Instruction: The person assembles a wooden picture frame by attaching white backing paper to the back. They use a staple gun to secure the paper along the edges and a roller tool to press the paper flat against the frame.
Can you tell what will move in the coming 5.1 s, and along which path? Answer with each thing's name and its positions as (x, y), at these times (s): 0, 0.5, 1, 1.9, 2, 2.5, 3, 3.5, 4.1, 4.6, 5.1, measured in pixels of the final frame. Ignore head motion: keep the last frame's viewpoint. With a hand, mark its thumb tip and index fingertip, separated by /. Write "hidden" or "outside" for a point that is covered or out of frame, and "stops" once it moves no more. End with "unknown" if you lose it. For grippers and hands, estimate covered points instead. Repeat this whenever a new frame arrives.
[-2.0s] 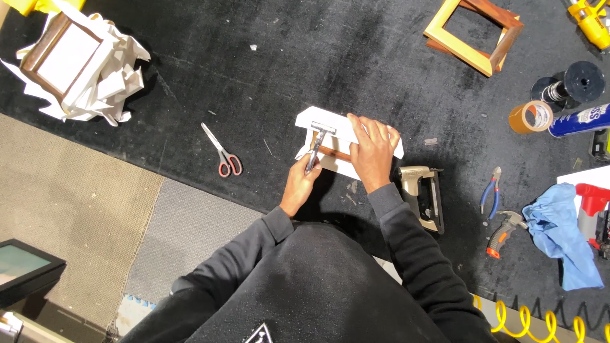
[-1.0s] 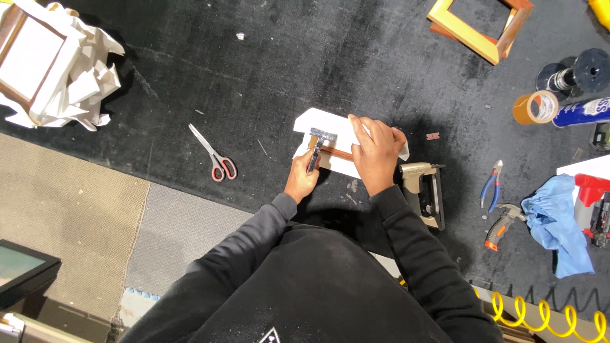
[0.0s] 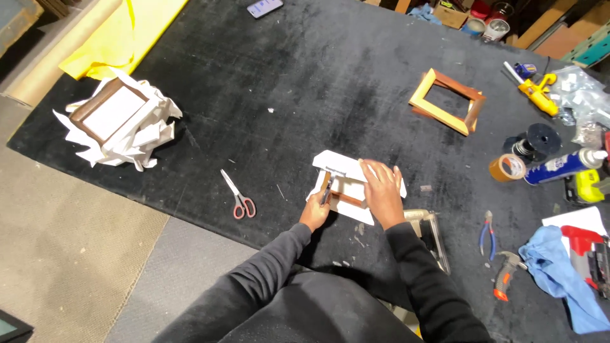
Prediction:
metal canvas pliers: (330, 186) (322, 192) (324, 192) (323, 192) (323, 192) (323, 192) (321, 188) (296, 204) (291, 158) (316, 150) (293, 152)
beige pneumatic staple gun: (427, 238) (423, 236) (399, 245) (337, 202) (338, 201) (408, 244) (440, 231) stops
left hand: (326, 202)/(328, 202) (317, 215)/(321, 214) (319, 214)/(322, 214) (316, 214)/(316, 215) (319, 213)/(318, 215) (314, 212)/(312, 216) (316, 209)/(317, 211) (303, 230)/(303, 226) (319, 185)/(305, 179) (316, 176)/(317, 163) (309, 180)/(302, 161)
right hand: (367, 184)/(361, 164) (403, 256)/(426, 236) (395, 266)/(394, 244) (339, 230)/(341, 205) (341, 230)/(338, 200) (406, 263)/(413, 239) (415, 193)/(428, 176) (368, 157)/(359, 137) (374, 202)/(394, 195) (340, 213)/(336, 205) (363, 177)/(370, 171)

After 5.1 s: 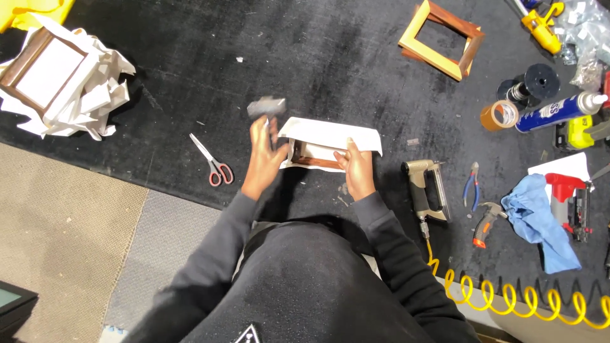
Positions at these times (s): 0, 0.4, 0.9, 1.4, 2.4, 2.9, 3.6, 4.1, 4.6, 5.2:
metal canvas pliers: (267, 116) (317, 172) (321, 168) (323, 164) (324, 154) (320, 160) (323, 158) (321, 162) (319, 162) (325, 155)
beige pneumatic staple gun: (427, 189) (427, 189) (427, 189) (427, 189) (427, 189) (427, 189) (427, 189) (427, 189) (427, 189) (414, 185)
left hand: (287, 147)/(278, 126) (311, 209)/(313, 190) (318, 204)/(317, 182) (328, 204)/(322, 184) (329, 188)/(328, 178) (316, 183)/(319, 182) (319, 173)/(319, 173) (316, 183)/(316, 183) (313, 182)/(317, 182) (318, 171)/(319, 173)
right hand: (347, 138)/(355, 131) (347, 143)/(345, 140) (343, 142)/(338, 141) (344, 140)/(339, 145) (346, 138)/(349, 153) (340, 147)/(344, 169) (343, 148)/(339, 163) (341, 158)/(340, 156) (388, 193)/(396, 189) (405, 201)/(410, 191)

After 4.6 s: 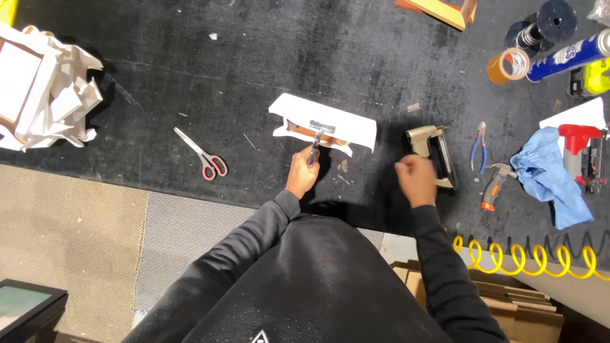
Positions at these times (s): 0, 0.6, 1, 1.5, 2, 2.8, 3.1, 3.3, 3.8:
wooden frame with white canvas: (323, 123) (329, 118) (336, 104) (333, 103) (328, 107) (327, 107) (325, 108) (323, 110) (291, 146)
metal canvas pliers: (316, 142) (322, 134) (327, 120) hidden hidden (321, 115) (318, 124) (316, 128) (278, 173)
beige pneumatic staple gun: (432, 155) (419, 155) (345, 161) (333, 137) (332, 142) (340, 152) (380, 184) (405, 180) (411, 175)
left hand: (313, 163)/(316, 163) (317, 151)/(317, 153) (326, 139)/(328, 139) (326, 134)/(328, 116) (323, 149)/(319, 131) (322, 148)/(325, 139) (314, 149)/(315, 149) (311, 151)/(314, 151) (283, 196)/(284, 194)
right hand: (392, 165)/(401, 160) (411, 172)/(415, 160) (342, 190)/(351, 159) (322, 164)/(331, 142) (323, 172)/(334, 148) (337, 184)/(337, 144) (369, 210)/(373, 181) (390, 197)/(402, 175) (390, 186)/(408, 167)

